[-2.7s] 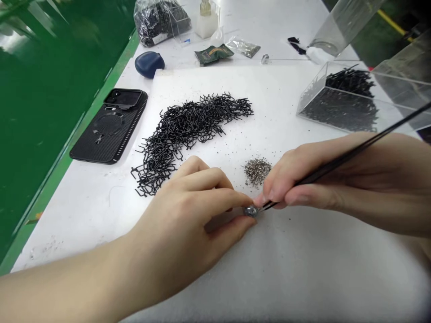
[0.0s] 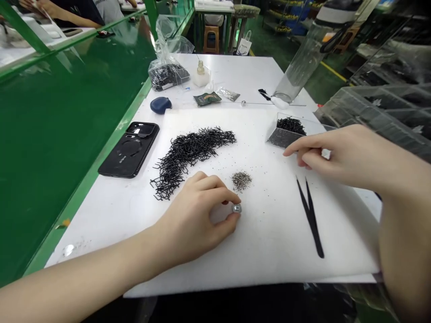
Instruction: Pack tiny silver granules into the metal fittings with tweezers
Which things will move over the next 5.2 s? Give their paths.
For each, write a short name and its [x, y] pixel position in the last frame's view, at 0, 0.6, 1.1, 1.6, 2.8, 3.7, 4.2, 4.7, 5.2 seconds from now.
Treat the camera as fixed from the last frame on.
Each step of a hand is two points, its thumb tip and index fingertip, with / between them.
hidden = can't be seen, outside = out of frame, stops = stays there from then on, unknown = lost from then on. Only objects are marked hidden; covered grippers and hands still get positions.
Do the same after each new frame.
small silver metal fitting: [237, 208] [240, 207] [237, 204] [238, 208] [237, 211] [237, 200] [238, 196] [238, 194] [236, 192]
small bent black piece: hidden hidden hidden [253, 168] [249, 183] [244, 179] [254, 174] [254, 191] [249, 192]
left hand: [233, 209]/[241, 209] [252, 215]/[243, 205] [246, 214]/[242, 199] [244, 212]/[235, 206] [243, 225]/[255, 207] [249, 210]/[239, 197] [247, 215]/[239, 190] [247, 206]/[244, 186] [252, 203]/[241, 183]
right hand: [301, 155]/[286, 162] [192, 172]/[187, 159] unknown

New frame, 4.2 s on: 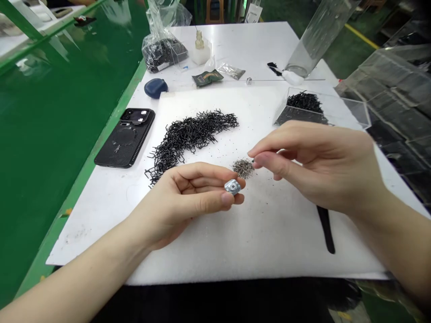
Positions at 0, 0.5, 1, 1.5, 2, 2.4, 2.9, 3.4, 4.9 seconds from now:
small bent black piece: [253, 161] [250, 181] [246, 182] [246, 184] [246, 184] [247, 183] [245, 182] [245, 183] [247, 190]
left hand: [244, 208]/[233, 180] [243, 197]/[238, 175] [248, 195]/[235, 172] [247, 205]/[236, 173] [248, 206]/[238, 173] [244, 206]/[237, 175] [246, 202]/[237, 173] [246, 202]/[239, 174] [254, 208]/[234, 186]
right hand: [250, 159]/[251, 170] [248, 182]/[241, 194] [251, 178]/[239, 198] [254, 180]/[251, 182] [253, 180]/[250, 183] [253, 181]/[251, 181] [253, 182]/[254, 180] [254, 183]/[255, 182] [259, 183]/[242, 187]

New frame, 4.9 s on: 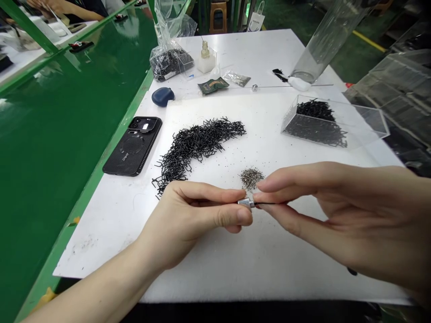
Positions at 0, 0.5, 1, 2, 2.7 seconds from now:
small silver metal fitting: [246, 204] [245, 201] [246, 200] hidden [251, 220]
small bent black piece: [261, 205] [262, 202] [263, 200] [278, 177] [275, 175]
left hand: [270, 226]/[248, 200] [269, 225]/[248, 196] [267, 227]/[245, 197] [267, 244]/[272, 232] [252, 234]/[293, 182]
right hand: [272, 195]/[257, 202] [264, 192]/[260, 199] [264, 197]/[261, 199] [275, 178]/[285, 158] [268, 181]/[281, 164]

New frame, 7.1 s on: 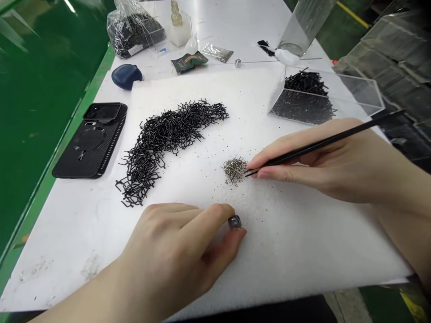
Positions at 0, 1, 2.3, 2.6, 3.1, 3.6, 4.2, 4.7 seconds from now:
black tweezers: [323, 144] [326, 142] [302, 182] [295, 181] [295, 183] [302, 182] [304, 157] [311, 144]
left hand: [225, 222]/[224, 231] [224, 219]/[223, 231] [224, 212]/[216, 238] [224, 216]/[216, 236] [225, 216]/[219, 236] [224, 215]/[218, 238] [235, 213]/[222, 232] [235, 214]/[236, 212]
right hand: [251, 175]/[249, 171] [250, 175]/[249, 169] [249, 223]/[244, 220] [249, 217]/[249, 219] [247, 221]/[243, 218] [249, 220]/[244, 224] [246, 193]/[254, 193] [245, 177]/[249, 178]

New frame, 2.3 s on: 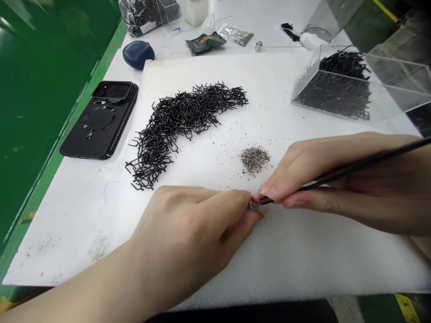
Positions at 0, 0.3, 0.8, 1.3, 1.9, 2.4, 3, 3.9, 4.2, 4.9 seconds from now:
black tweezers: [350, 168] [343, 166] [341, 169] [351, 168] [355, 138] [361, 126] [357, 134] [354, 133] [361, 130] [344, 166]
left hand: [239, 201]/[229, 228] [239, 206]/[229, 226] [239, 206]/[233, 226] [238, 205]/[231, 228] [254, 203]/[236, 222] [255, 203]/[252, 203] [240, 205]/[253, 202] [239, 207]/[246, 212] [241, 208]/[248, 208] [243, 205]/[240, 217]
right hand: [273, 213]/[269, 209] [273, 207]/[278, 208] [269, 212]/[270, 207] [272, 210]/[270, 212] [271, 180]/[281, 181] [267, 165]/[273, 165] [270, 163]/[269, 164] [268, 161]/[269, 165] [270, 163]/[270, 166] [267, 206]/[272, 205]

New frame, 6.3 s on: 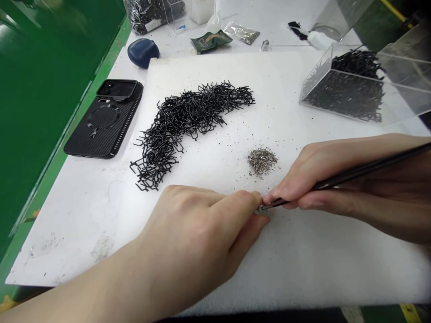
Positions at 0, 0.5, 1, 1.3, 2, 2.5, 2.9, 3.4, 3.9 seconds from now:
right hand: [282, 210]/[283, 206] [284, 205]/[288, 208] [283, 214]/[284, 211] [286, 214]/[290, 211] [283, 210]/[286, 210] [282, 209]/[281, 211] [279, 212]/[279, 217] [281, 209]/[283, 213] [282, 208]/[284, 214]

